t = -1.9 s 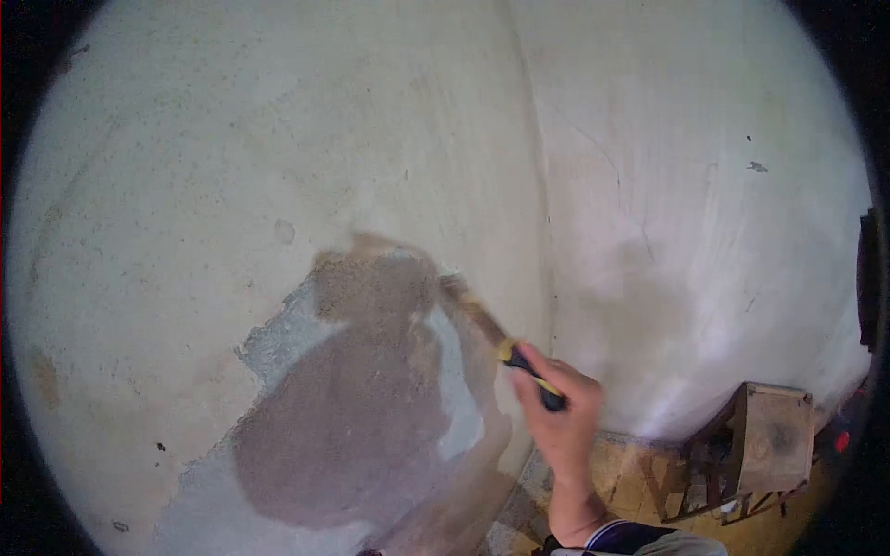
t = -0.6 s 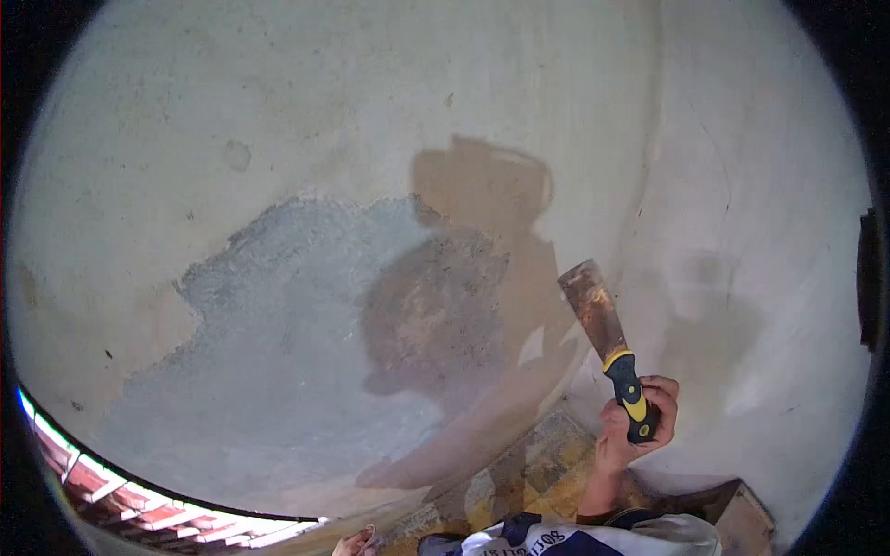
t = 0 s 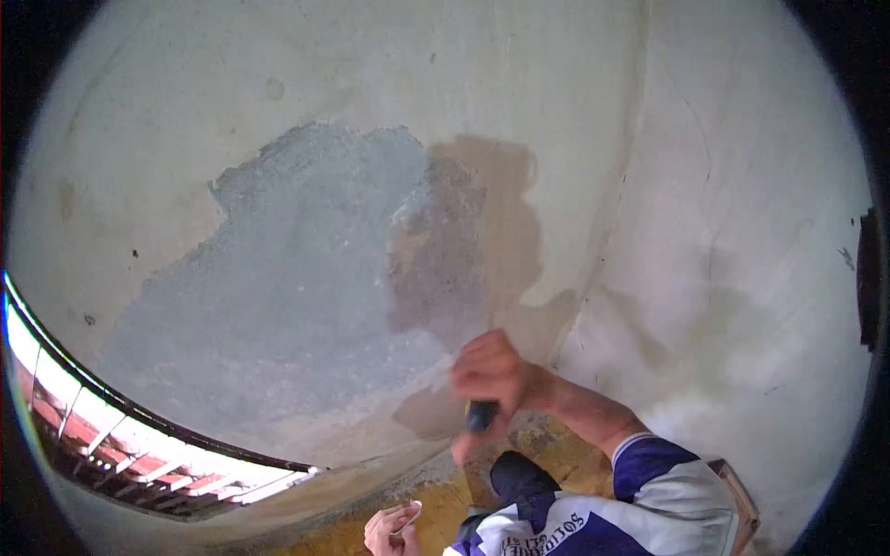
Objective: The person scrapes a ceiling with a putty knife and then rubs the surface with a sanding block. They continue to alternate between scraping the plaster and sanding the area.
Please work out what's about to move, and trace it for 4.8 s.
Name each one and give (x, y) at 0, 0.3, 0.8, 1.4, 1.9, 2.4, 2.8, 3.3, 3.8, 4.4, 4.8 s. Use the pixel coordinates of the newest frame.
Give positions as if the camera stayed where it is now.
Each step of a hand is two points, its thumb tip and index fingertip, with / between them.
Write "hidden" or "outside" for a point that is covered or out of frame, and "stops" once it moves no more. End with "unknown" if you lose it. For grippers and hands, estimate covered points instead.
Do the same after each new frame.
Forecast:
putty knife with black and yellow handle: (487, 382) (469, 275) (493, 342) (484, 325) (488, 349) (493, 308) (477, 307) (491, 347) (470, 347) (486, 296) (528, 329)
sanding block with sandpaper: (406, 517) (426, 534) (435, 476) (445, 467) (432, 485) (433, 478) (435, 482) (422, 475) (429, 476) stops
left hand: (408, 523)/(400, 518) (428, 539)/(423, 535) (437, 481)/(421, 481) (446, 475)/(431, 472) (427, 490)/(413, 487) (429, 486)/(415, 485) (429, 487)/(414, 485) (424, 476)/(413, 474) (428, 473)/(413, 470) (430, 484)/(418, 482) (428, 478)/(423, 474)
right hand: (458, 447)/(471, 398) (452, 430)/(460, 380) (492, 411)/(491, 364) (502, 432)/(496, 387) (479, 412)/(486, 396) (468, 377)/(498, 365) (447, 347)/(469, 336) (479, 407)/(481, 391) (458, 355)/(463, 350) (465, 359)/(475, 348) (515, 365)/(514, 342)

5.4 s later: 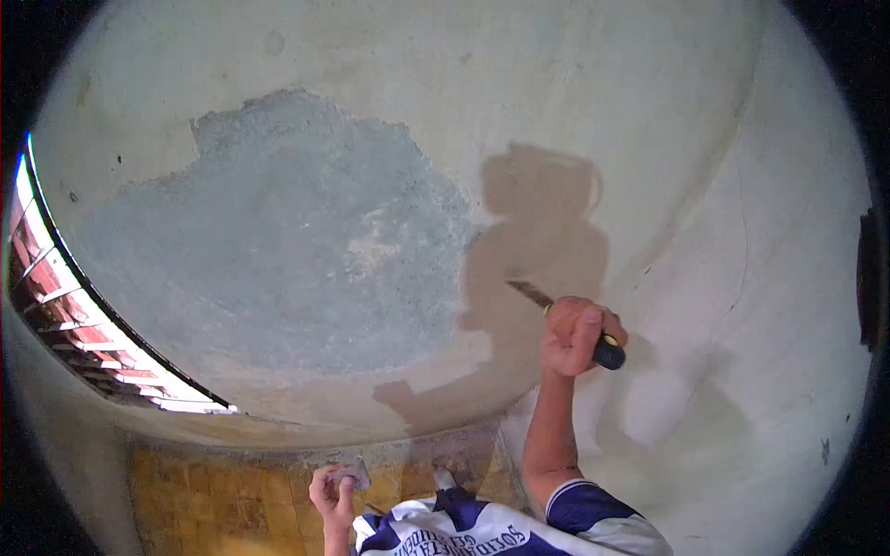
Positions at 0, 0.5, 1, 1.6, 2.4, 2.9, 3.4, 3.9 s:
putty knife with black and yellow handle: (562, 316) (618, 294) (575, 374) (508, 414) (636, 318) (625, 312) (550, 270) (577, 285)
left hand: (347, 483)/(338, 472) (347, 478)/(339, 469) (343, 476)/(335, 469) (365, 473)/(356, 466) (346, 482)/(339, 475) (360, 478)/(351, 471) (357, 487)/(350, 481) (354, 488)/(345, 480)
right hand: (591, 310)/(581, 334) (635, 319)/(619, 300) (623, 380)/(618, 377) (496, 400)/(496, 405) (686, 343)/(659, 346) (689, 344)/(672, 347) (541, 250)/(551, 254) (587, 273)/(597, 285)

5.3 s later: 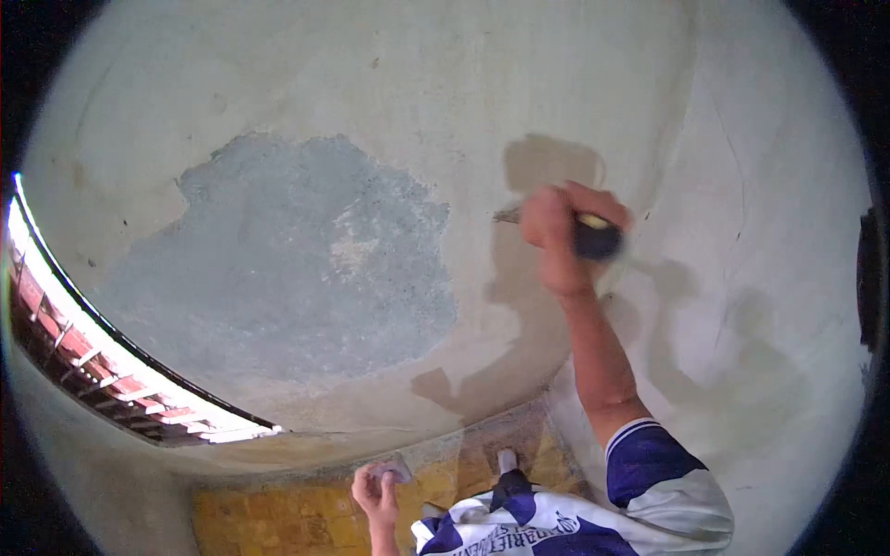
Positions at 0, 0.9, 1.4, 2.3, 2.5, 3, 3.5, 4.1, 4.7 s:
putty knife with black and yellow handle: (553, 225) (555, 230) (570, 257) (505, 272) (598, 301) (531, 270) (511, 287) (513, 282) (444, 353)
sanding block with sandpaper: (391, 471) (357, 230) (360, 232) (354, 232) (352, 231) (344, 246) (349, 385) (356, 394) (315, 389)
left hand: (386, 474)/(378, 467) (368, 246)/(372, 237) (373, 250)/(374, 237) (362, 256)/(370, 241) (360, 252)/(368, 240) (336, 272)/(349, 270) (351, 395)/(358, 392) (366, 399)/(361, 401) (325, 404)/(320, 394)
right hand: (545, 186)/(565, 233) (563, 229)/(571, 221) (606, 269)/(604, 263) (537, 269)/(526, 291) (612, 330)/(596, 342) (524, 278)/(524, 296) (500, 324)/(511, 326) (545, 316)/(536, 305) (406, 424)/(394, 414)

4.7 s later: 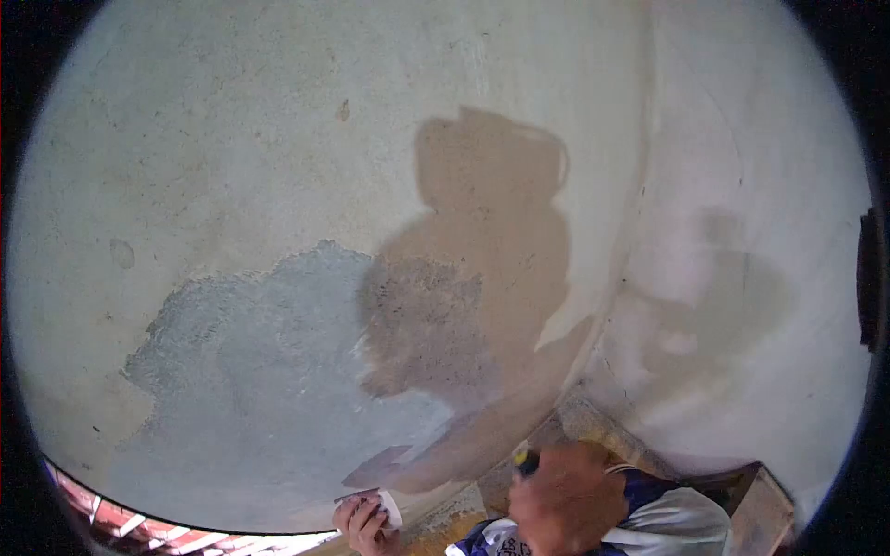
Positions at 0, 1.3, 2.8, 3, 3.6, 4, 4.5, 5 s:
putty knife with black and yellow handle: (526, 460) (498, 408) (487, 408) (462, 435) (481, 411) (481, 474) (470, 441) (468, 411)
sanding block with sandpaper: (373, 509) (363, 527) (401, 530) stops
left hand: (391, 520)/(380, 511) (372, 536)/(368, 532) (415, 528)/(404, 534) (408, 528)/(397, 533) (408, 528)/(402, 536) (413, 533)/(406, 535) stops
right hand: (522, 552)/(499, 543) (466, 442)/(474, 439) (474, 533)/(464, 498) (455, 510)/(451, 489) (451, 502)/(454, 481) (446, 477)/(483, 463) (442, 464)/(470, 468) (441, 470)/(462, 472)

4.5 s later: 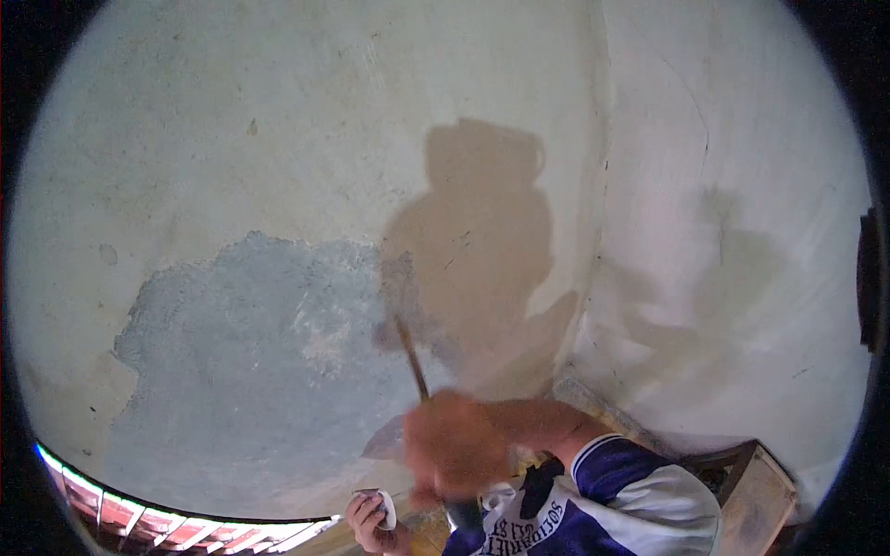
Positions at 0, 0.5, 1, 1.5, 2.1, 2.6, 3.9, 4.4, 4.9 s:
putty knife with black and yellow handle: (430, 414) (425, 384) (434, 328) (415, 395) (405, 374) (418, 371) (414, 428) (507, 329) (553, 406)
right hand: (405, 437)/(429, 440) (402, 442)/(421, 444) (381, 405)/(409, 395) (380, 434)/(416, 425) (363, 436)/(393, 427) (379, 446)/(412, 431) (379, 390)/(408, 394) (480, 329)/(495, 342) (549, 420)/(561, 407)

